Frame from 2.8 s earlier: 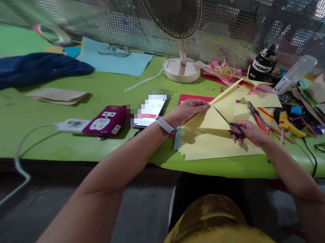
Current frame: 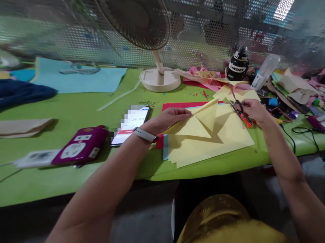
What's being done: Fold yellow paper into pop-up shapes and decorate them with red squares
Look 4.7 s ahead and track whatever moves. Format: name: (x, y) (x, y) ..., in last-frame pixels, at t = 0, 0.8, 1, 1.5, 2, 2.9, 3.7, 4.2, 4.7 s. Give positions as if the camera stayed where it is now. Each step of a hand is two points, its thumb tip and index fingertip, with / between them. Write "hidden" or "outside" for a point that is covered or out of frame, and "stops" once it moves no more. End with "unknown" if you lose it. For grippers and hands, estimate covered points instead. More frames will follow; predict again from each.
folded yellow paper shape: (197, 120) (201, 130) (202, 129) (200, 129) (205, 141) (207, 120) (210, 130) stops
left hand: (195, 117)/(194, 118) (195, 123)/(197, 122) (195, 123)/(197, 122) (195, 122)/(198, 120) (201, 131)/(204, 130) (183, 101)/(184, 98) (209, 136)/(209, 122) (209, 137)/(209, 121) (204, 132)/(207, 123)
right hand: (231, 106)/(238, 110) (239, 101)/(242, 100) (240, 102)/(245, 99) (241, 97)/(237, 95) (208, 131)/(213, 132) (217, 123)/(219, 123) (230, 114)/(231, 114) (233, 124)/(227, 106) (223, 126)/(220, 127)

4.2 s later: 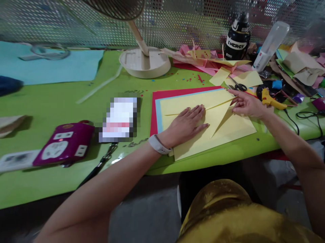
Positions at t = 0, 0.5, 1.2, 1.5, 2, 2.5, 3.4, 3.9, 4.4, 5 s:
left hand: (207, 126)/(206, 109) (202, 122)/(205, 111) (203, 121)/(202, 107) (202, 123)/(202, 108) (201, 124)/(201, 111) (201, 123)/(203, 111) (205, 127)/(206, 113) (205, 126)/(206, 114) (205, 127)/(205, 114) (207, 111)/(202, 111)
right hand: (233, 111)/(226, 91) (222, 114)/(219, 115) (211, 114)/(214, 119) (210, 112)/(214, 117) (208, 111)/(214, 116) (209, 110)/(214, 116) (209, 110)/(212, 114) (209, 123)/(205, 115) (210, 136)/(208, 117) (215, 137)/(213, 116)

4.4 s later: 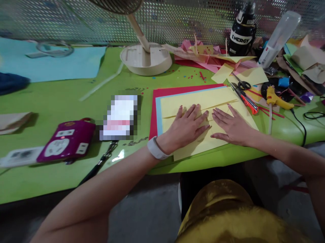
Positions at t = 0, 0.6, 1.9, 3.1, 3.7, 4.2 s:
left hand: (206, 127)/(207, 113) (209, 110)/(203, 110) (214, 125)/(201, 129) (201, 118)/(202, 106) (200, 117)/(202, 106) (198, 118)/(204, 111)
right hand: (211, 136)/(209, 116) (216, 137)/(214, 115) (218, 118)/(226, 122) (217, 127)/(229, 129) (204, 122)/(210, 124) (204, 115)/(209, 115)

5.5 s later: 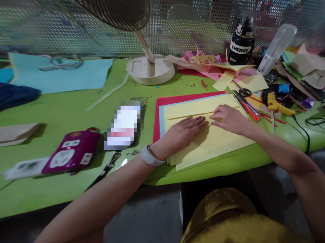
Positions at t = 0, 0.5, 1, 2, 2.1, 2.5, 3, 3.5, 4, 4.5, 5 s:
left hand: (195, 131)/(208, 124) (202, 134)/(209, 123) (205, 136)/(208, 124) (205, 138)/(209, 124) (205, 139)/(209, 124) (205, 139)/(208, 124) (205, 138)/(208, 124) (204, 140)/(208, 124) (190, 146)/(198, 128) (214, 127)/(203, 133) (209, 127)/(198, 134)
right hand: (213, 122)/(210, 120) (214, 118)/(211, 120) (213, 118)/(211, 118) (209, 120)/(210, 118) (210, 119)/(208, 116) (211, 118)/(208, 115) (209, 122)/(214, 124) stops

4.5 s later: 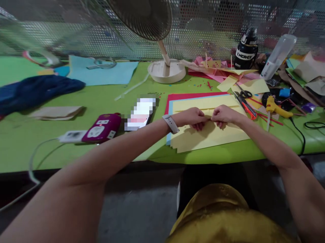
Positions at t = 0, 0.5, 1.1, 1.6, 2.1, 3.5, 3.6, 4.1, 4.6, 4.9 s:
left hand: (213, 122)/(203, 126) (208, 121)/(199, 127) (198, 115)/(191, 123) (210, 125)/(214, 117) (205, 117)/(207, 107) (209, 125)/(211, 116) (209, 125)/(211, 117) (209, 124)/(211, 117) (207, 113)/(206, 117) (206, 110)/(202, 114)
right hand: (212, 121)/(214, 121) (211, 120)/(215, 121) (210, 120)/(214, 121) (217, 113)/(219, 114) (219, 108)/(220, 109) (219, 113)/(217, 116) (217, 113)/(216, 115) (221, 107)/(216, 109) (214, 104)/(208, 107) (216, 99)/(211, 90)

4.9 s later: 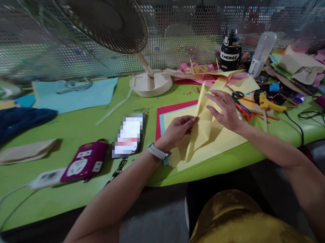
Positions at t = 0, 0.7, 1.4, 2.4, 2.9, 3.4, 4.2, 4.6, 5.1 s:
folded yellow paper shape: (202, 122) (200, 118) (202, 120) (202, 122) (202, 120) (200, 119) (204, 126) stops
left hand: (200, 118)/(198, 123) (198, 118)/(197, 119) (201, 120)/(198, 122) (202, 121)/(195, 126) (202, 120)/(197, 123) (199, 118)/(194, 122) (200, 128)/(201, 126) (200, 136)/(206, 131) (201, 135)/(206, 130)
right hand: (209, 105)/(202, 97) (200, 118)/(204, 115) (202, 119)/(206, 117) (201, 121)/(207, 118) (201, 117)/(207, 116) (204, 110)/(207, 110) (206, 121)/(211, 122) (208, 127)/(210, 122) (210, 124)/(211, 124)

